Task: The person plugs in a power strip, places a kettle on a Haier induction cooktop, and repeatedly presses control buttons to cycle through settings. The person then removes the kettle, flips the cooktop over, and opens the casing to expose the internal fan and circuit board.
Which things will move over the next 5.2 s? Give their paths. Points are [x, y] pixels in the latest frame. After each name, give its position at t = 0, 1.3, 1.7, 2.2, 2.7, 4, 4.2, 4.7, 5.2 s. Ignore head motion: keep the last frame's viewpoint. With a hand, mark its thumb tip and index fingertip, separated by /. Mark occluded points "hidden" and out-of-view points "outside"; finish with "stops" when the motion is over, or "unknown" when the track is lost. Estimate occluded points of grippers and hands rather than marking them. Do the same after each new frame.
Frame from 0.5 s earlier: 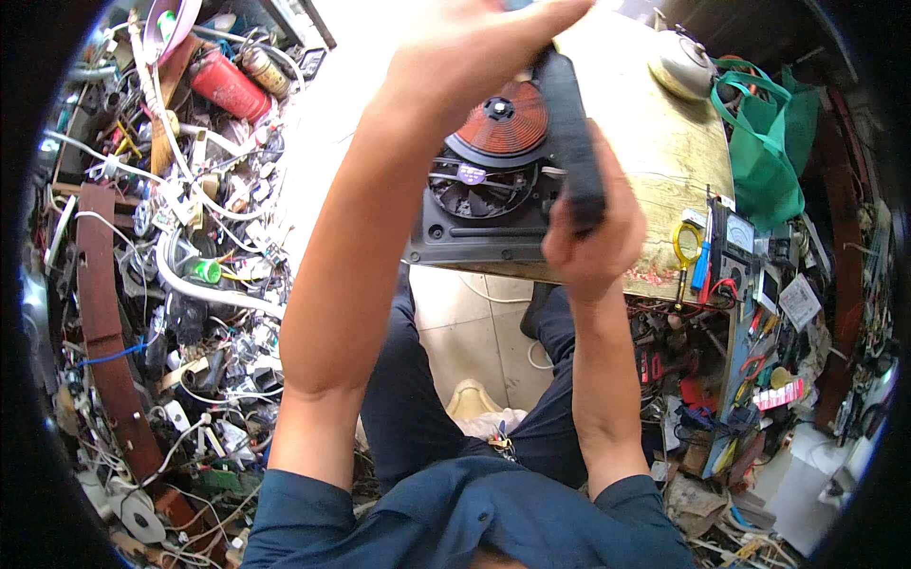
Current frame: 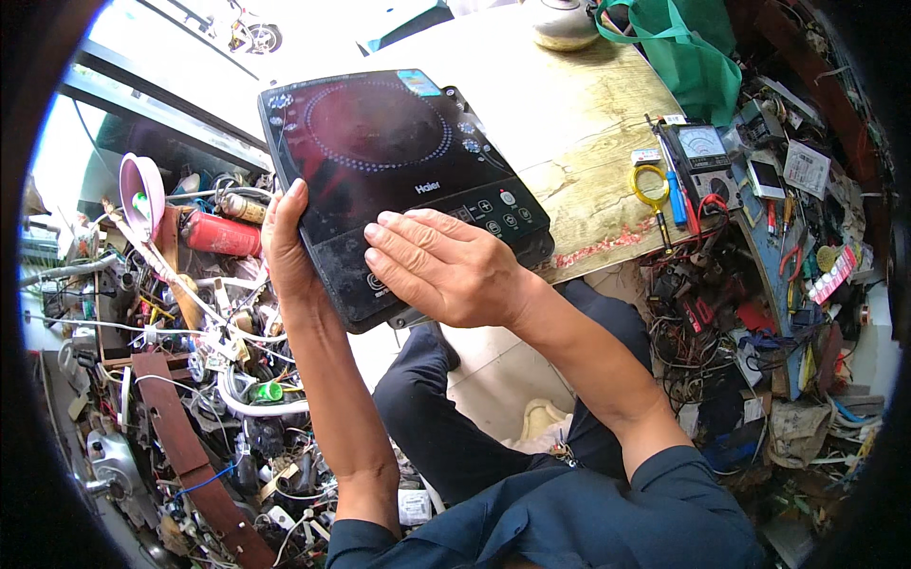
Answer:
black cooktop top cover with control panel: [403, 185] [563, 111] [566, 133] [555, 163] [556, 158] [534, 153] stops
cooktop base with copper coil and fan: hidden [431, 207] [425, 217] [410, 232] stops
left hand: [307, 174]/[323, 162] [511, 283]/[504, 272] [487, 299]/[485, 300] [469, 322]/[468, 323] [473, 321]/[470, 322] [559, 343]/[553, 327] [575, 365]/[576, 352] [574, 354]/[570, 347] [577, 354]/[574, 344]
right hand: [402, 271]/[383, 249] [649, 150]/[656, 130] [639, 174]/[645, 155] [628, 207]/[626, 202] [633, 213]/[631, 236] [493, 244]/[505, 239] [398, 357]/[418, 341] [405, 390]/[429, 376] [402, 375]/[420, 369]

